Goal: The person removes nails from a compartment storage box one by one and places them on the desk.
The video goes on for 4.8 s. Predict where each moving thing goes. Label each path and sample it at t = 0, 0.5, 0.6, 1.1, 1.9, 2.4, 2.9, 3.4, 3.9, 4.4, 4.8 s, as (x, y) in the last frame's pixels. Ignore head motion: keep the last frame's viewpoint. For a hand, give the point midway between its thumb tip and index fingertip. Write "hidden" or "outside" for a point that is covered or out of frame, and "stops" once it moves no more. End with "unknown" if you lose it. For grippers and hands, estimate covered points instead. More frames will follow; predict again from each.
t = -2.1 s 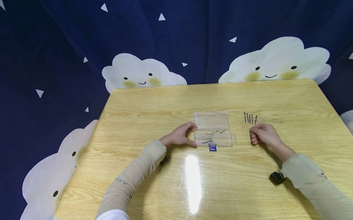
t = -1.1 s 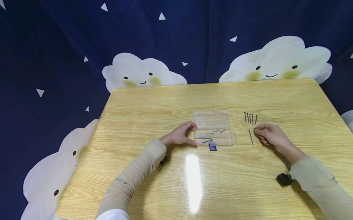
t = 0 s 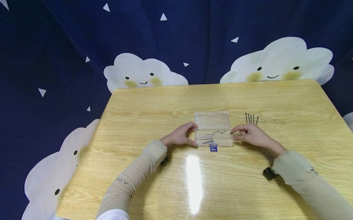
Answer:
right hand: (233, 136) (219, 137) (217, 137) (207, 137) (202, 141) stops

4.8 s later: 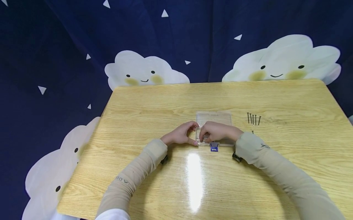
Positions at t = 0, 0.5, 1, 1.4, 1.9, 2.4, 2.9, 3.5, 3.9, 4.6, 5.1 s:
right hand: (204, 142) (203, 142) (205, 142) (204, 142) (204, 142) (205, 142) (208, 141) (208, 142) (208, 142) (212, 142) (207, 141)

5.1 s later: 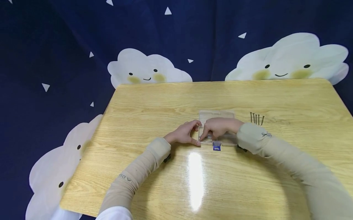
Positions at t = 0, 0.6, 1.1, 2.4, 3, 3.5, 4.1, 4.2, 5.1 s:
long metal nail: hidden hidden hidden hidden (207, 139) (207, 141) (207, 141) (207, 141) (210, 131)
right hand: (208, 140) (210, 141) (209, 140) (209, 139) (210, 140) (215, 139) (215, 139) (215, 139) (218, 135)

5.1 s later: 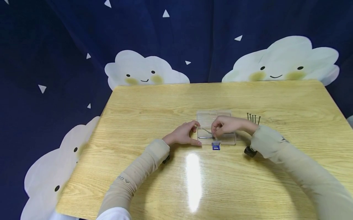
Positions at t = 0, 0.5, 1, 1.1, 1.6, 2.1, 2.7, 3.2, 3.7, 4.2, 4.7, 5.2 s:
long metal nail: (208, 131) (221, 129) (238, 131) (242, 132) (254, 134) (260, 136) stops
right hand: (216, 136) (228, 135) (243, 136) (246, 137) (258, 137) (264, 141) (264, 142) (246, 135) (224, 134) (214, 136) (211, 138) (211, 139)

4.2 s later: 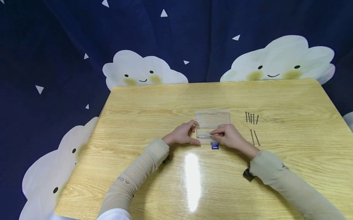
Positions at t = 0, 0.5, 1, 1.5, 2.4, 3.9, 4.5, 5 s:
long metal nail: (205, 136) (205, 136) (204, 139) (204, 142) (205, 142) (218, 133) (241, 132) (258, 136)
right hand: (213, 135) (210, 137) (210, 138) (211, 140) (212, 141) (222, 135) (244, 136) (260, 137)

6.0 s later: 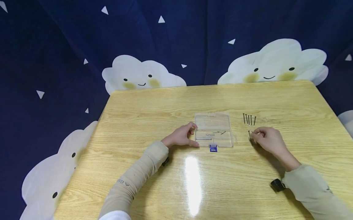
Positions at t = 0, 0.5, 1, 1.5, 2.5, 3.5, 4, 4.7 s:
right hand: (252, 134) (224, 135) (210, 139) (210, 140) (208, 142) stops

